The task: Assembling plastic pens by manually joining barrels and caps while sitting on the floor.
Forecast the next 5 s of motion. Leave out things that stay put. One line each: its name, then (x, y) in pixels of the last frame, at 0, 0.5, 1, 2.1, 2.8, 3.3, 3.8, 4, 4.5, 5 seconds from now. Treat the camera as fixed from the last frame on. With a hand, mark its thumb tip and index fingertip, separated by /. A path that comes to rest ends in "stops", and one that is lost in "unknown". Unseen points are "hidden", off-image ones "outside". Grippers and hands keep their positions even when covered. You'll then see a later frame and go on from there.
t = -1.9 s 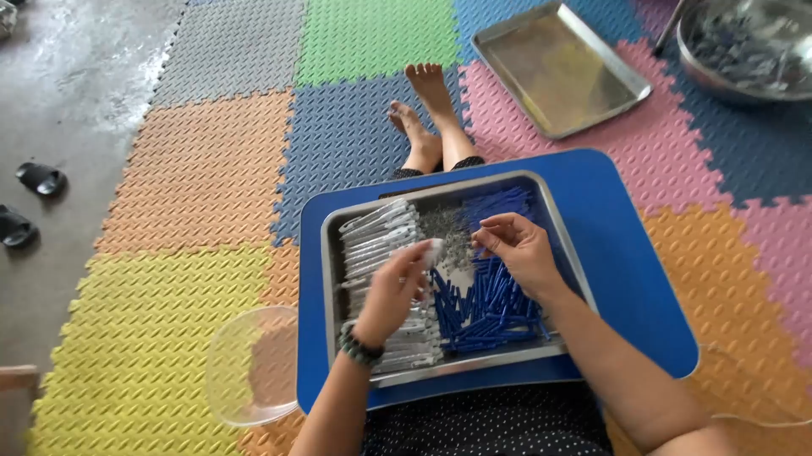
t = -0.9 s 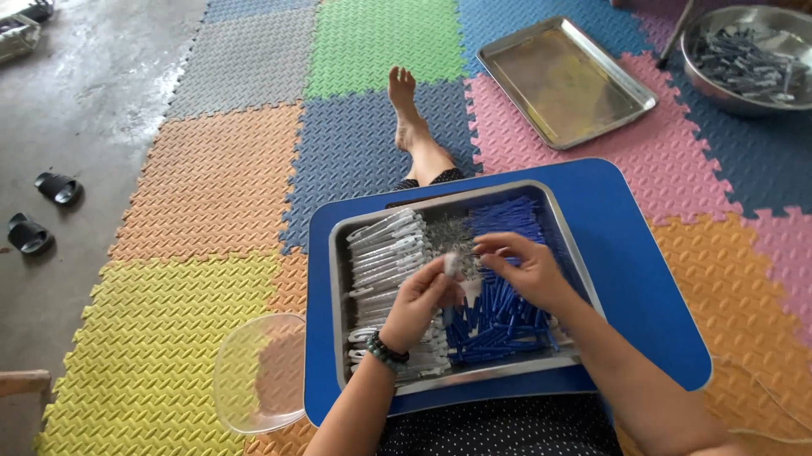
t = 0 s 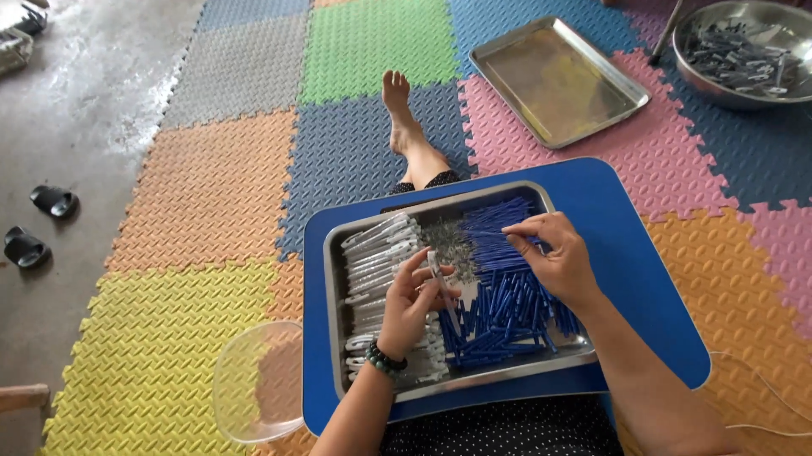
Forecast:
clear pen barrel with white clip: (444, 291) (445, 297) (448, 300) (441, 287) (442, 292) (438, 281) (444, 279) (444, 274) (447, 274) (451, 276)
thin blue ink refill: (494, 232) (473, 248) (483, 258) hidden hidden hidden hidden hidden hidden hidden
left hand: (431, 280)/(425, 247) (436, 281)/(434, 247) (446, 295)/(456, 270) (438, 291)/(441, 264) (440, 296)/(445, 272) (434, 290)/(439, 277) (443, 284)/(445, 271) (440, 282)/(438, 271) (445, 281)/(444, 274) (447, 283)/(448, 277)
right hand: (507, 237)/(507, 233) (497, 246)/(493, 246) (508, 228)/(491, 236) (478, 260)/(471, 256) (477, 267)/(470, 265) (477, 248)/(472, 237) (475, 260)/(470, 254) (486, 247)/(478, 243) (483, 255)/(476, 254) (484, 255)/(477, 251)

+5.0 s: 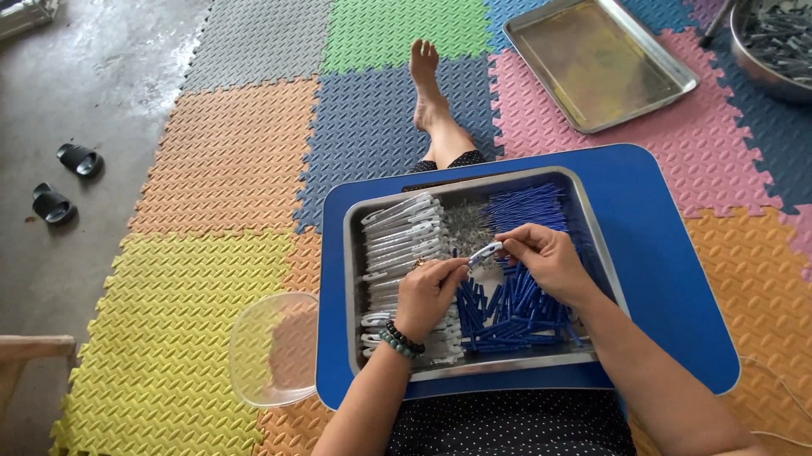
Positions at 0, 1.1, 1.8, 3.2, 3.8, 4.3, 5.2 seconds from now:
clear pen barrel with white clip: (471, 261) (303, 334) stops
clear pen barrel with white clip: hidden hidden hidden (451, 253) (489, 274) stops
left hand: (465, 268)/(467, 262) (281, 317)/(273, 307) (402, 313)/(411, 300) (459, 255)/(457, 243) (490, 285)/(489, 250) (494, 289)/(491, 252) (491, 289)/(491, 257)
right hand: (505, 241)/(498, 237) (492, 271)/(486, 264) (498, 268)/(488, 257) (493, 259)/(483, 253) (506, 256)/(508, 249) (502, 260)/(505, 251) (500, 267)/(503, 258)

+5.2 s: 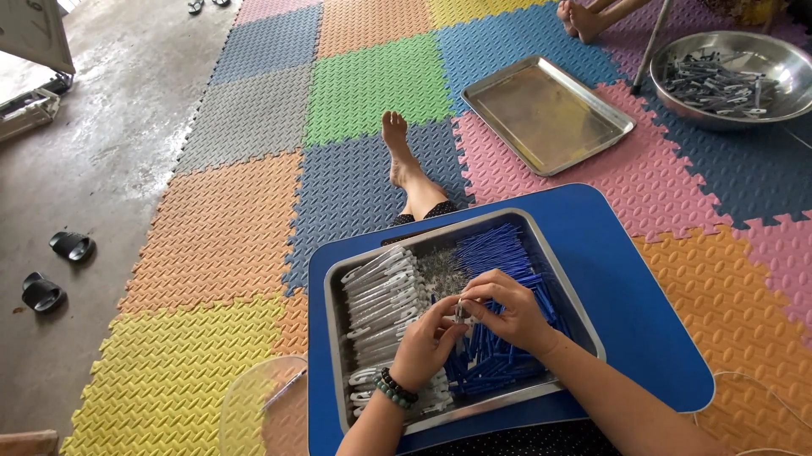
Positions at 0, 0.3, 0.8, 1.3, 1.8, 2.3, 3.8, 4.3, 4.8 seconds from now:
clear pen barrel with white clip: (459, 315) (460, 315) (443, 308) (431, 303) (439, 307) (443, 312) (439, 309) (442, 312) (450, 310)
thin blue ink refill: hidden hidden hidden (498, 267) (494, 270) (461, 279) hidden hidden hidden
left hand: (462, 330)/(459, 299) (460, 328)/(457, 299) (449, 319)/(432, 283) (436, 312)/(421, 284) (444, 316)/(435, 292) (447, 318)/(443, 292) (445, 324)/(434, 293) (446, 321)/(436, 295) (451, 324)/(446, 299)
right hand: (465, 308)/(466, 299) (467, 306)/(465, 298) (502, 268)/(501, 267) (506, 267)/(504, 267) (520, 241)/(518, 236) (478, 254)/(473, 249) (481, 345)/(472, 335) (479, 290)/(472, 254) (467, 280)/(469, 250)

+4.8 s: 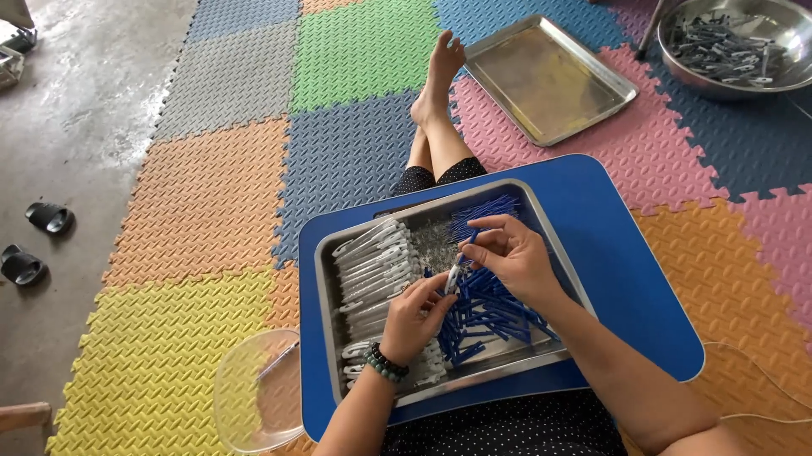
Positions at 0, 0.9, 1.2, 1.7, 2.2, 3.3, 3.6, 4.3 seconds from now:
clear pen barrel with white clip: (450, 282) (461, 278) (465, 276) (456, 274) (446, 270) (444, 273) (436, 267) hidden
left hand: (451, 296)/(446, 272) (454, 292)/(454, 269) (460, 298)/(457, 277) (447, 294)/(449, 279) (438, 290)/(441, 277) (436, 288)/(439, 276) (429, 284)/(433, 271) (268, 371)/(246, 362)
right hand: (468, 252)/(471, 222) (468, 245)/(464, 233) (476, 238)/(476, 226) (485, 232)/(478, 226) (482, 237)/(478, 237) (472, 252)/(465, 254) (475, 243)/(462, 243) (473, 263)/(474, 261)

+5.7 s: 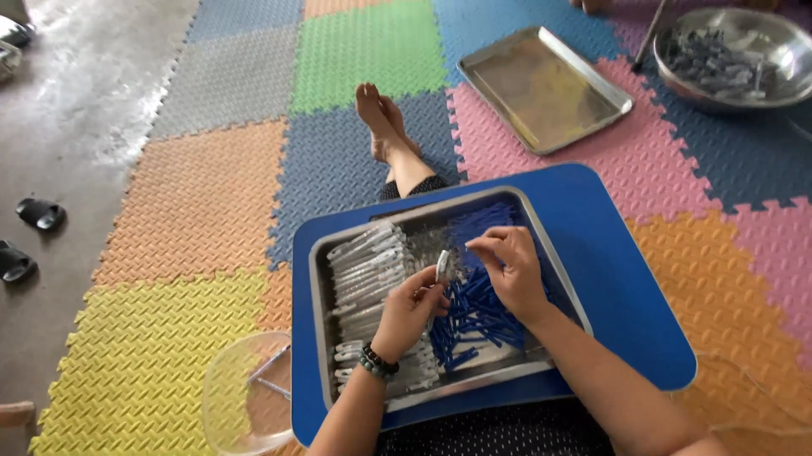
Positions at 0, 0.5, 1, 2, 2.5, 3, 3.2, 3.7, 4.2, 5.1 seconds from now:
clear pen barrel with white clip: (441, 275) (446, 283) (446, 286) (430, 288) (441, 286) (448, 289) (455, 293) (437, 281) (413, 278) (439, 286)
thin blue ink refill: hidden hidden hidden (481, 237) (474, 255) (479, 253) (473, 258) hidden hidden hidden
left hand: (437, 288)/(440, 268) (441, 297)/(445, 275) (441, 298)/(447, 278) (429, 289)/(424, 261) (440, 297)/(438, 267) (448, 303)/(451, 275) (454, 309)/(459, 280) (445, 299)/(436, 262) (416, 287)/(400, 252) (437, 296)/(436, 270)
right hand: (476, 246)/(467, 248) (463, 259)/(455, 260) (460, 262)/(453, 260) (502, 238)/(498, 239) (503, 239)/(496, 243) (519, 237)/(498, 233) (497, 237)/(482, 229) (483, 277)/(464, 255) (471, 342)/(466, 331) (457, 248)/(453, 223)

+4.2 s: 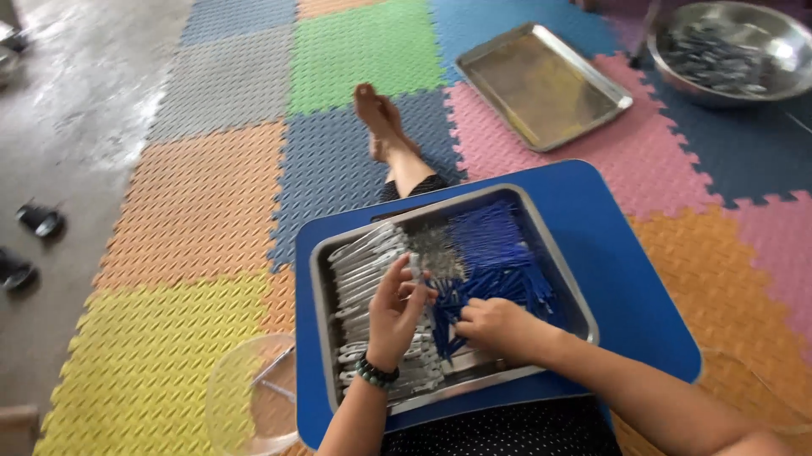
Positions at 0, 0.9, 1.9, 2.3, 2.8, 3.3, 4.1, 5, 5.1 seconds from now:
clear pen barrel with white clip: (416, 279) (443, 287) (453, 281) stops
left hand: (419, 288)/(403, 253) (440, 297)/(439, 271) (449, 297)/(452, 274) (445, 291)/(451, 273) (438, 292)/(443, 282) (440, 292)/(442, 281) (445, 297)/(446, 285) (439, 292)/(444, 281) (438, 292)/(442, 281)
right hand: (473, 343)/(468, 332) (461, 249)/(457, 224) (465, 244)/(466, 231) (462, 251)/(464, 239) (474, 237)/(468, 234) (467, 241)/(467, 249) (466, 246)/(468, 257) (468, 249)/(477, 267) (468, 248)/(477, 268)

